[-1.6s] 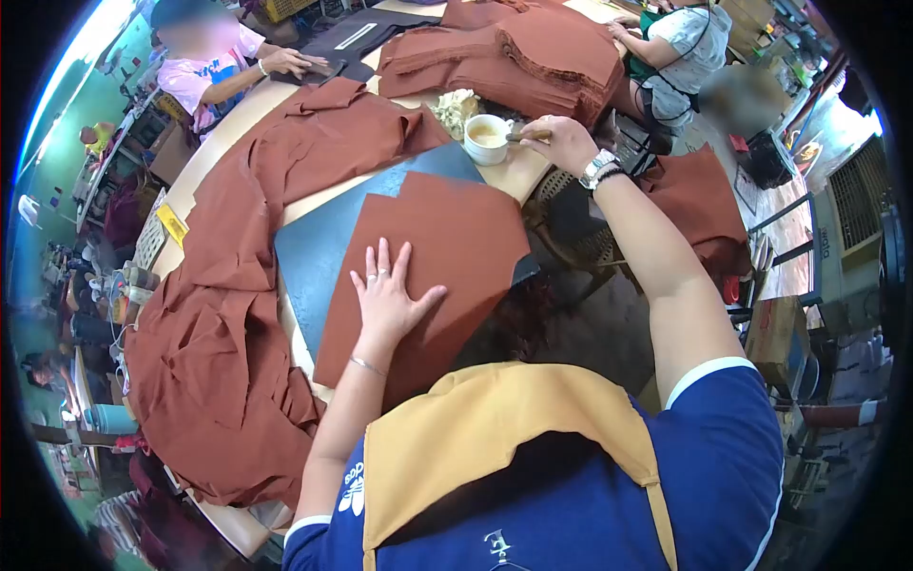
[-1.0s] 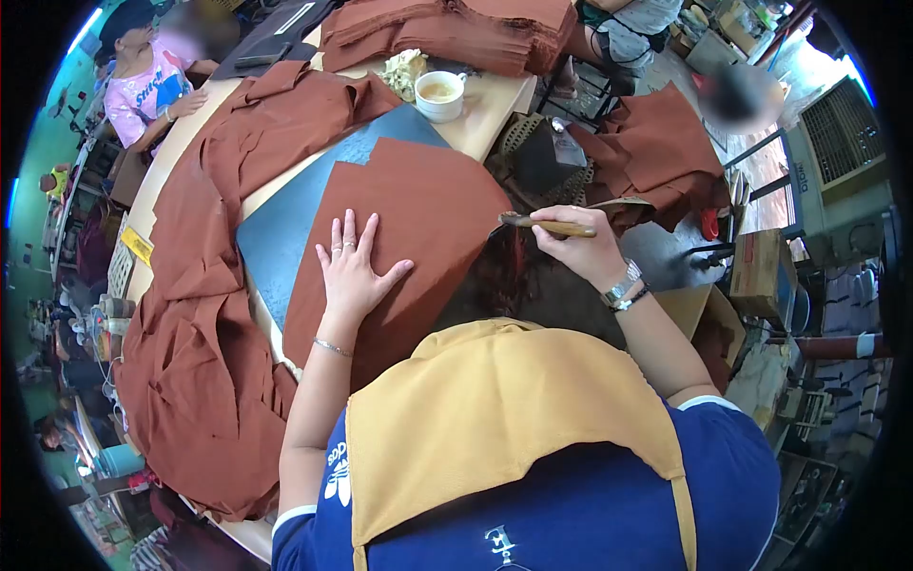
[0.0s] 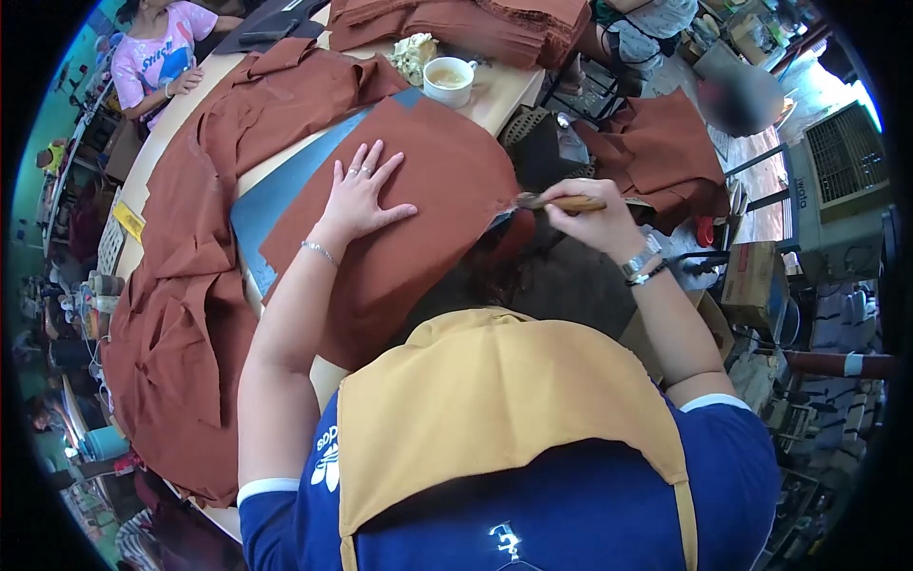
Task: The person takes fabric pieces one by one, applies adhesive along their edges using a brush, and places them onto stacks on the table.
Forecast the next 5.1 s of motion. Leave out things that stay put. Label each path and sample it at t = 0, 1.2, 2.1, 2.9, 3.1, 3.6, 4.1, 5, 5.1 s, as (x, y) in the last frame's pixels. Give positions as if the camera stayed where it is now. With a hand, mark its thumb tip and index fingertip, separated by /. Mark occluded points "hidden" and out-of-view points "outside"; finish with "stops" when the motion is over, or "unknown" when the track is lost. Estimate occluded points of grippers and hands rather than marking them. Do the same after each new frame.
wooden-handled glue brush: (556, 203) (516, 242) (433, 276) (426, 287) (422, 277) (429, 272) (423, 156) (421, 138) (462, 128)
rust-brown fabric piece: (392, 214) hidden (410, 196) (408, 194) (405, 192) (402, 188) (377, 194) (424, 516) (411, 523)
right hand: (549, 212)/(545, 202) (512, 249)/(507, 238) (428, 287)/(422, 274) (425, 296)/(411, 287) (422, 289)/(407, 280) (431, 283)/(419, 273) (428, 157)/(413, 153) (422, 144)/(403, 135) (459, 133)/(442, 121)

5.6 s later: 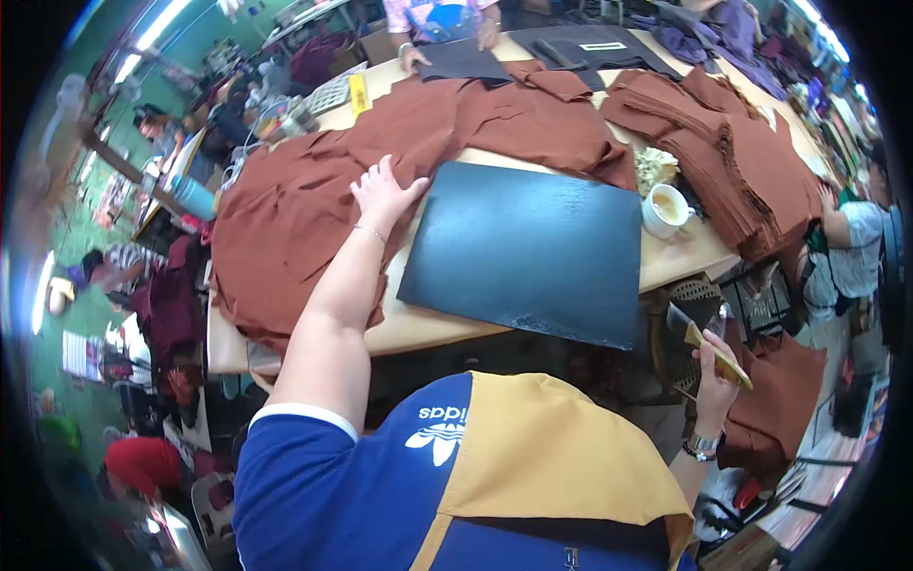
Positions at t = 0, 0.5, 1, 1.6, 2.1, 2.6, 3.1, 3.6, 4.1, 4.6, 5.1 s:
wooden-handled glue brush: (709, 347) (731, 354) (694, 331) (670, 299) (651, 290) (747, 332) (750, 312) (682, 294) (753, 276) (686, 198) (693, 265)
rust-brown fabric piece: (321, 228) (327, 242) (368, 220) (520, 301) (433, 271) (604, 363) (582, 338) (466, 280) (531, 275) (533, 287) (538, 292)
left hand: (420, 183)/(385, 159) (375, 233)/(354, 212) (448, 207)/(448, 201) (435, 297)/(435, 285) (182, 240)/(165, 232) (494, 394)/(511, 358) (435, 320)/(445, 321) (332, 172)/(335, 150) (527, 280)/(515, 232) (534, 298)/(522, 246) (539, 306)/(533, 245)
right hand: (704, 346)/(707, 334) (733, 370)/(736, 366) (651, 321)/(682, 317) (627, 307)/(650, 296) (597, 314)/(628, 292) (714, 339)/(731, 336) (714, 319)/(733, 309) (656, 310)/(669, 298) (755, 262)/(749, 252) (674, 203)/(685, 199) (681, 266)/(684, 260)

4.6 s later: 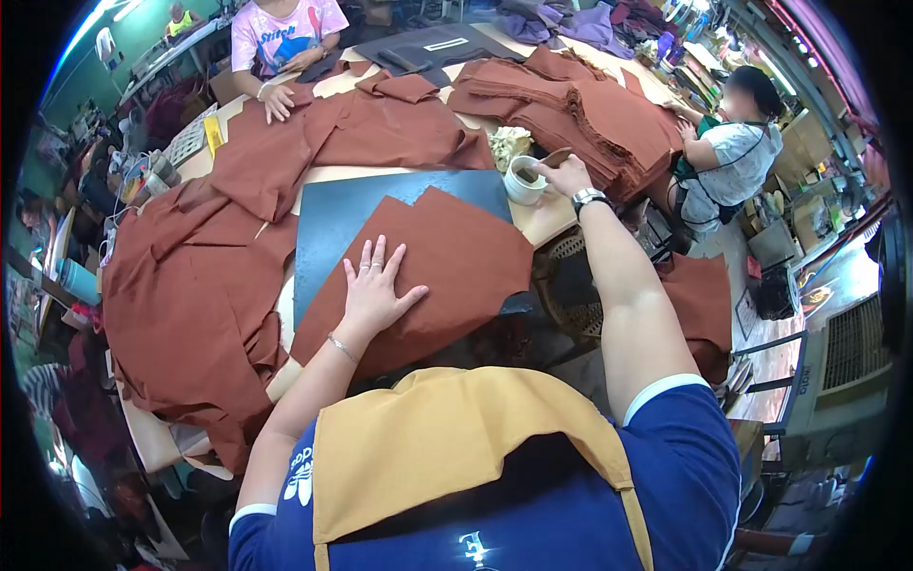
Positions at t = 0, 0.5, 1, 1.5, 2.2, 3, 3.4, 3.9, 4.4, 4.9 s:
wooden-handled glue brush: (545, 163) (567, 216) (549, 318) (572, 316) (560, 316) (558, 326) (562, 327) (519, 324) (526, 330) (474, 324)
rust-brown fabric piece: (421, 278) (423, 283) (430, 280) (434, 277) (436, 277) (445, 261) (445, 258) (441, 261) (444, 259) hidden
left hand: (424, 291)/(399, 246) (431, 297)/(408, 242) (432, 299)/(416, 242) (438, 291)/(427, 232) (461, 273)/(464, 217) (439, 297)/(422, 239) (435, 291)/(423, 231) stops
right hand: (534, 170)/(543, 164) (555, 220)/(557, 215) (547, 323)/(549, 314) (563, 320)/(565, 310) (550, 320)/(551, 309) (550, 333)/(552, 321) (560, 333)/(562, 321) (512, 329)/(514, 317) (523, 334)/(524, 323) (466, 332)/(468, 323)

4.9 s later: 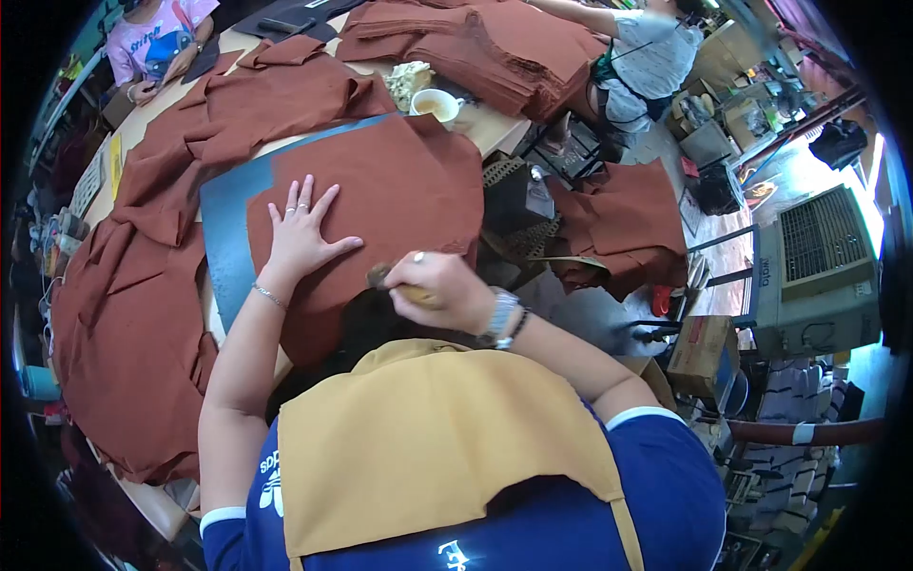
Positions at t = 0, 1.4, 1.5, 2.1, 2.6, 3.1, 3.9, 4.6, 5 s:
wooden-handled glue brush: (404, 287) (351, 301) (361, 305) (514, 246) (466, 186) (280, 237) (451, 207) (552, 190) (467, 206)
rust-brown fabric piece: hidden (368, 213) (374, 214) (382, 208) (201, 304) (242, 547) (310, 515) hidden hidden
rust-brown fabric piece: hidden hidden hidden hidden hidden hidden (140, 382) (278, 240) (310, 237)
right hand: (399, 299)/(397, 288) (346, 310)/(341, 300) (358, 314)/(353, 306) (492, 248)/(488, 240) (457, 186)/(448, 176) (279, 239)/(261, 238) (440, 216)/(435, 204) (534, 186)/(531, 184) (441, 235)/(458, 215)

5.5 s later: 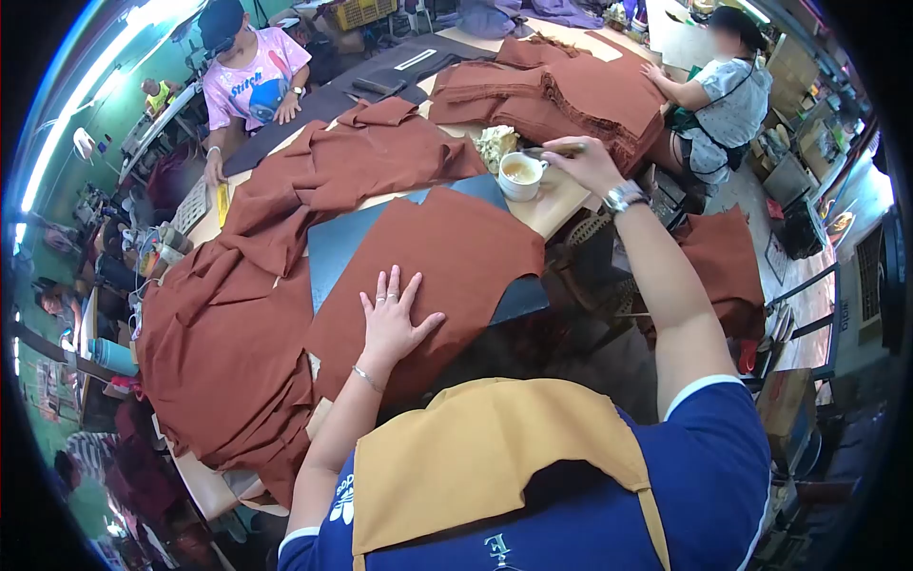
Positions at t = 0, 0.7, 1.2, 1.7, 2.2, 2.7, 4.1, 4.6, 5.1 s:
wooden-handled glue brush: (553, 150) (559, 143) (603, 227) (563, 316) (585, 329) (560, 302) (549, 307) (553, 306) (519, 318)
rust-brown fabric piece: hidden hidden hidden (448, 292) hidden hidden (457, 268) stops
right hand: (546, 155)/(547, 148) (553, 145)/(554, 145) (613, 229)/(603, 222) (559, 320)/(562, 311) (587, 334)/(590, 329) (554, 305)/(557, 301) (545, 314)/(547, 308) (544, 313)/(548, 306) (514, 322)/(519, 316)

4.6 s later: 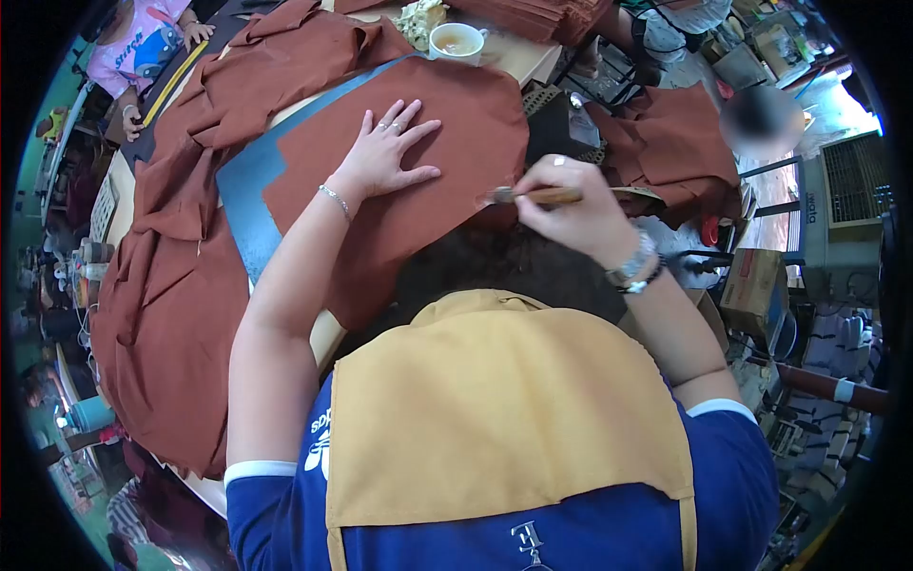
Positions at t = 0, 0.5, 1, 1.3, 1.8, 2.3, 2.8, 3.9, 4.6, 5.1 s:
wooden-handled glue brush: (534, 196) (493, 215) (530, 212) (515, 219) (507, 221) (454, 234) (474, 252) (672, 193) (610, 156) (578, 149)
rust-brown fabric piece: (399, 164) (399, 169) (401, 167) (408, 161) (420, 161) (425, 154) (426, 157) outside (298, 38) (298, 38)
left hand: (435, 176)/(433, 122) (414, 201)/(392, 140) (426, 191)/(407, 129) (438, 184)/(420, 123) (452, 180)/(438, 119) (460, 176)/(454, 114) (453, 159)/(439, 104) outside (262, 216)/(232, 200) (228, 287)/(217, 294)
right hand: (523, 205)/(526, 195) (487, 222)/(492, 213) (534, 214)/(536, 206) (510, 224)/(515, 217) (496, 227)/(496, 219) (449, 243)/(449, 233) (477, 262)/(471, 254) (667, 193)/(669, 189) (609, 156)/(607, 152) (571, 152)/(568, 144)

